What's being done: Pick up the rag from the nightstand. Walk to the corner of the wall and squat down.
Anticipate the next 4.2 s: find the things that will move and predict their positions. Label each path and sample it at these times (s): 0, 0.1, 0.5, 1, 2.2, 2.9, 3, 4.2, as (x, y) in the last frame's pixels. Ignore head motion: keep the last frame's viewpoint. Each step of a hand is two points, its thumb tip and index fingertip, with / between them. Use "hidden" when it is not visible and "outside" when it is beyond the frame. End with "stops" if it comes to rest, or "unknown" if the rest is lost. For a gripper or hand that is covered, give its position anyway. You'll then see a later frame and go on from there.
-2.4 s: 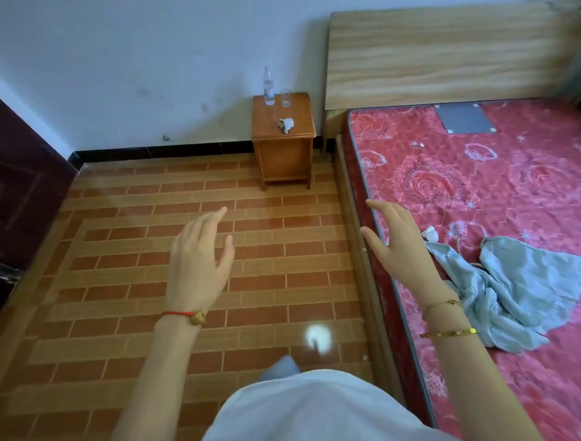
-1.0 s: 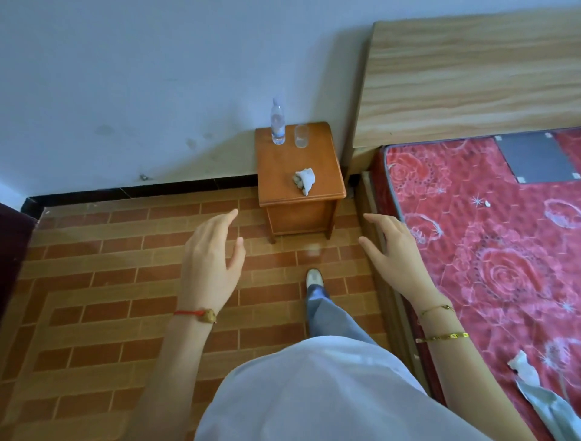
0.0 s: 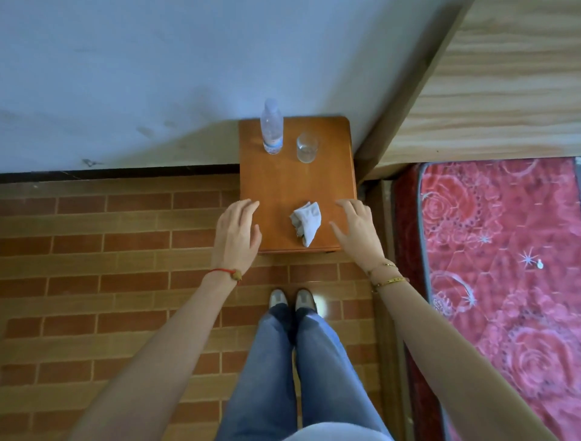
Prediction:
crumpled gray rag: (307, 222) (307, 222) (302, 218) (302, 218) (206, 302) outside outside outside
left hand: (252, 225)/(253, 205) (258, 225)/(257, 206) (268, 233)/(264, 216) (266, 235)/(262, 219) (108, 437)/(104, 405) outside outside outside
right hand: (333, 223)/(337, 203) (325, 221)/(328, 203) (300, 235)/(307, 214) (306, 226)/(308, 211) (216, 317)/(197, 294) outside outside outside

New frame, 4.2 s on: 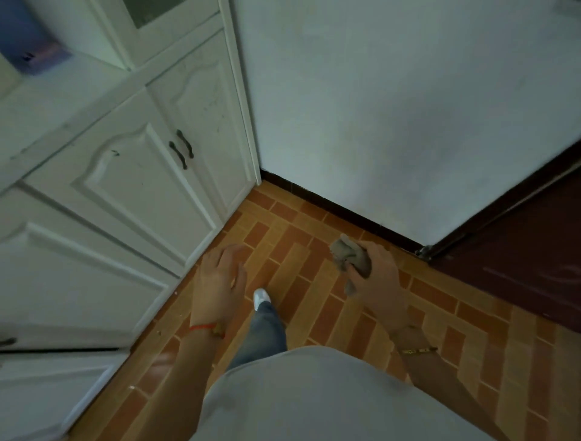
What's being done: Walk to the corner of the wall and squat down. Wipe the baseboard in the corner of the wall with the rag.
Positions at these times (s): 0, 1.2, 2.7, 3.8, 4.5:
crumpled gray rag: (350, 256) (294, 123) (276, 195) (263, 186) (275, 192)
left hand: (238, 265)/(241, 251) (237, 111)/(242, 112) (259, 203)/(261, 198) stops
right hand: (348, 265)/(354, 248) (293, 127)/(298, 122) (275, 199)/(276, 193) (265, 191)/(264, 186) (276, 197)/(275, 193)

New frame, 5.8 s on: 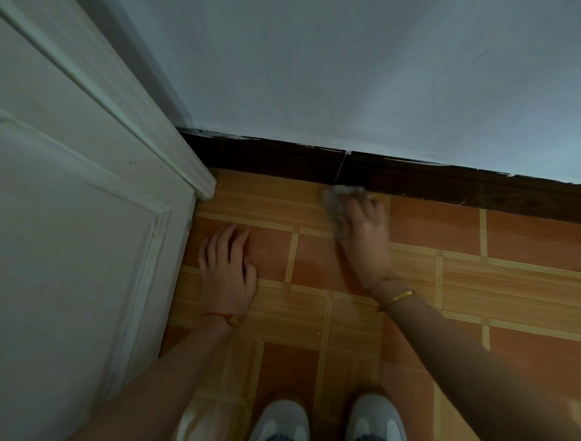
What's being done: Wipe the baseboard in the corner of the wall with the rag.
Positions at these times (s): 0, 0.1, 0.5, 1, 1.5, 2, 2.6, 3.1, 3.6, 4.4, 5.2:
crumpled gray rag: (340, 200) (292, 196) (333, 201) (316, 196) (348, 189) (293, 171) (265, 166) (252, 163) (297, 161) (283, 163) (282, 159)
right hand: (346, 221)/(344, 199) (302, 218)/(296, 196) (343, 216)/(342, 197) (324, 213)/(320, 193) (348, 193)/(366, 183) (283, 173)/(310, 170) (264, 175)/(282, 164) (246, 166)/(268, 164) (292, 159)/(315, 165) (278, 165)/(300, 163) (279, 160)/(300, 160)

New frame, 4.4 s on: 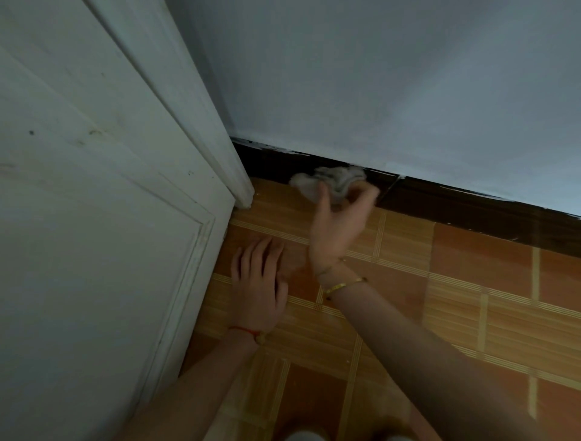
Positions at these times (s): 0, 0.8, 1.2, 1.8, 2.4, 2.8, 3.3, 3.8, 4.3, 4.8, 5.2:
crumpled gray rag: (330, 182) (330, 178) (425, 206) (438, 211) (392, 225) (433, 236) (497, 252) (430, 237) (449, 241) (482, 249) (394, 231)
left hand: (278, 273)/(278, 245) (277, 273)/(278, 244) (277, 273)/(278, 246) (333, 275)/(334, 249) (348, 277)/(350, 250) stops
right hand: (324, 183)/(348, 184) (325, 180)/(348, 181) (422, 207)/(445, 207) (439, 210)/(459, 209) (401, 238)/(406, 218) (438, 246)/(446, 229) (504, 264)/(516, 250) (438, 251)/(442, 230) (457, 254)/(463, 235) (493, 263)/(503, 246) (404, 242)/(405, 223)

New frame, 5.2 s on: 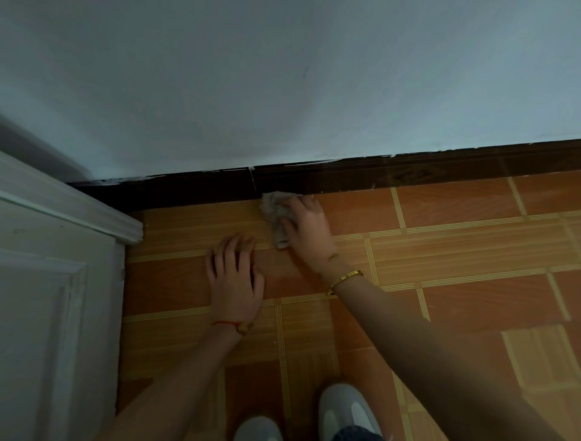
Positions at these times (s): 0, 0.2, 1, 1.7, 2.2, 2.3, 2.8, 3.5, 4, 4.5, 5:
crumpled gray rag: (277, 212) (320, 194) (325, 177) (314, 177) (360, 186) (351, 184) (315, 178) (336, 204) (325, 205) (412, 196) (397, 200)
left hand: (253, 268)/(248, 243) (253, 267)/(248, 242) (253, 268)/(249, 242) (253, 268)/(249, 242) (253, 266)/(249, 242) (253, 266)/(249, 242) (254, 267)/(248, 242) (253, 268)/(248, 243) (253, 267)/(248, 244) (268, 261)/(255, 239) (312, 254)/(303, 234)
right hand: (288, 218)/(284, 201) (325, 193)/(337, 186) (320, 180)/(337, 176) (310, 180)/(327, 177) (358, 193)/(375, 188) (346, 191)/(363, 186) (317, 182)/(333, 177) (350, 212)/(344, 192) (337, 213)/(332, 195) (421, 203)/(421, 184) (413, 208)/(406, 190)

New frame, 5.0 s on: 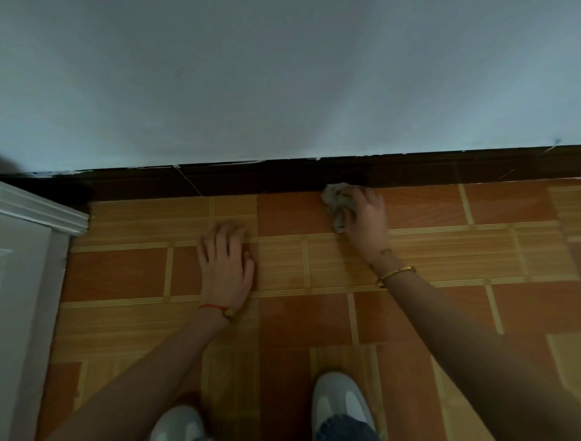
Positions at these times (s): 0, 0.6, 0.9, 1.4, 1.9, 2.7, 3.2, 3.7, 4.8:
crumpled gray rag: (338, 202) (308, 205) (361, 178) (348, 177) (287, 179) (335, 189) (276, 179) (325, 168) (366, 198)
left hand: (244, 252)/(240, 232) (269, 249)/(263, 227) (269, 249)/(263, 226) (268, 248)/(262, 225) (269, 249)/(262, 224) (269, 248)/(262, 225) (270, 249)/(261, 224) (269, 248)/(263, 224) (279, 246)/(273, 224)
right hand: (353, 211)/(347, 192) (319, 215)/(314, 199) (358, 181)/(375, 176) (345, 183)/(365, 175) (292, 188)/(304, 174) (339, 201)/(351, 187) (284, 193)/(293, 179) (325, 178)/(340, 162) (380, 206)/(380, 187)

